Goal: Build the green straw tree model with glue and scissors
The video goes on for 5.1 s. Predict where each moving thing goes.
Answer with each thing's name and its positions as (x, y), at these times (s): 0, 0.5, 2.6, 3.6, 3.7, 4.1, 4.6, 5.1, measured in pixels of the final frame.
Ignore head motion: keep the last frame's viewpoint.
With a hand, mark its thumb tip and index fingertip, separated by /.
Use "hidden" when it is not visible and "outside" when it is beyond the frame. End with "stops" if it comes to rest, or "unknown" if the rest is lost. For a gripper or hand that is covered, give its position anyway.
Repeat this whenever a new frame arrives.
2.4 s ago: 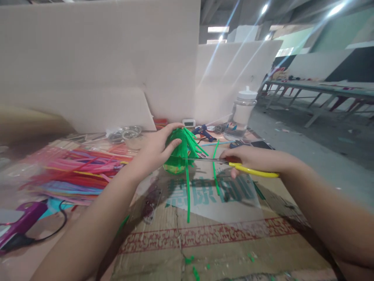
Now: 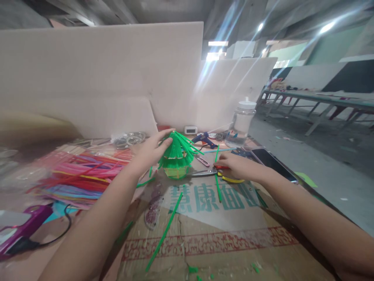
red and yellow handled scissors: (217, 173) (230, 170) stops
green pipe cleaner strip: (165, 231) (163, 235) (193, 199) (201, 184) (200, 184) (195, 177) (193, 180) (193, 174)
green tree model: (176, 155) (175, 155) (172, 147) (172, 147) (179, 154) stops
left hand: (173, 139)/(175, 131) (173, 138)/(175, 131) (204, 186)/(204, 194) (173, 135)/(172, 121) (173, 136)/(172, 124) (177, 141)/(177, 133) stops
right hand: (220, 171)/(213, 168) (181, 204)/(175, 198) (184, 147)/(180, 157) (190, 164)/(193, 170) stops

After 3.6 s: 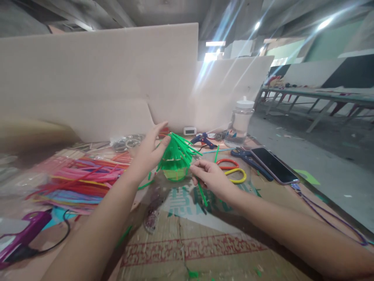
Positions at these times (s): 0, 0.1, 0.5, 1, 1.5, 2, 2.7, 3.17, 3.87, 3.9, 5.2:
green pipe cleaner strip: (199, 186) (199, 186) (194, 179) (191, 182) (192, 176) (191, 176) (191, 177) (189, 176) (187, 176) (187, 176) (189, 203)
left hand: (171, 137)/(169, 123) (171, 138)/(170, 126) (174, 143)/(175, 135) (174, 143)/(174, 135) (175, 144)/(176, 137) (177, 146)/(177, 137) (179, 147)/(179, 137) (183, 151)/(180, 138) (182, 150)/(179, 138) (182, 150)/(179, 138) (164, 137)/(166, 133)
right hand: (188, 166)/(192, 172) (187, 167)/(190, 173) (186, 164)/(188, 169) (185, 168)/(188, 170) (186, 166)/(191, 170) (186, 165)/(191, 168) (185, 164)/(186, 167) (185, 165)/(187, 169) (185, 166)/(186, 169) (185, 166)/(185, 169) (212, 153)/(211, 153)

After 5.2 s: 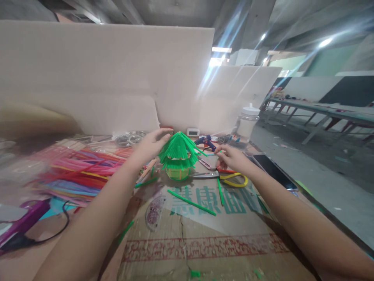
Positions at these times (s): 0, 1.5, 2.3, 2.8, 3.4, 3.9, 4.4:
blue hot glue gun: (206, 141) (206, 141) (206, 141) (206, 140) (220, 126) (217, 148) (211, 152)
left hand: (172, 135)/(173, 132) (175, 145)/(179, 135) (178, 143)/(179, 135) stops
right hand: (216, 156)/(215, 155) (219, 151)/(218, 152) (217, 150)/(218, 145) (212, 146)/(213, 142) (213, 132)/(210, 132) (210, 155)/(214, 153) (207, 159)/(212, 158)

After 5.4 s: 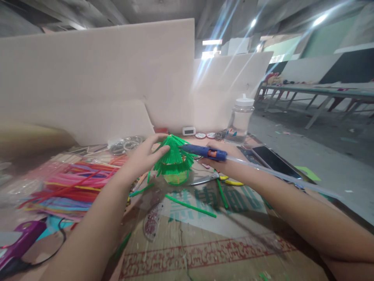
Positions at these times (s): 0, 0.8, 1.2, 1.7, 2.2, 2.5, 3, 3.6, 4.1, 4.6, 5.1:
right hand: (200, 159)/(208, 158) (200, 157)/(207, 157) (200, 161)/(211, 160) (201, 162)/(207, 158) (202, 164)/(210, 161) (203, 165)/(209, 160) (202, 164)/(209, 161) (201, 161)/(206, 158) (202, 163)/(207, 159) (202, 166)/(208, 162) (202, 166)/(207, 163)

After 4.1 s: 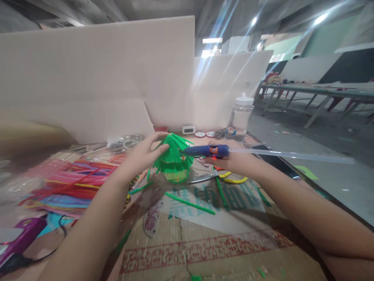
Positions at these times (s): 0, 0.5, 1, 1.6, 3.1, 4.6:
blue hot glue gun: (206, 151) (206, 153) (207, 153) (206, 153) (208, 150) (221, 129)
right hand: (202, 161)/(207, 157) (202, 164)/(207, 160) (202, 164)/(206, 161) (202, 163)/(208, 160) (203, 161)/(209, 155) (214, 139)/(213, 140)

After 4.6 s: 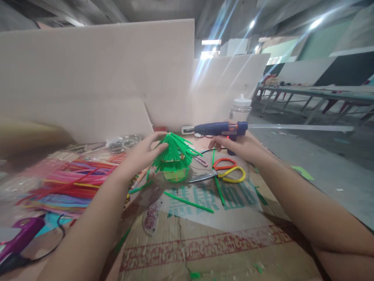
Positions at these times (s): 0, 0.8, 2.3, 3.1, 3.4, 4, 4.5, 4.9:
green pipe cleaner strip: (189, 203) (189, 203) (194, 178) (192, 177) (191, 177) (190, 178) (190, 182) (192, 179)
blue hot glue gun: (220, 130) (201, 138) stops
left hand: (168, 144)/(170, 136) (169, 143)/(169, 136) (168, 143)/(170, 135) (169, 144)/(170, 135) (170, 144)/(171, 136) (173, 146)/(170, 137) (177, 148)/(172, 136) (177, 148)/(172, 136)
right hand: (213, 138)/(212, 140) (201, 143)/(203, 140) (187, 170)/(192, 174) (185, 167)/(190, 172) (184, 166)/(190, 171) stops

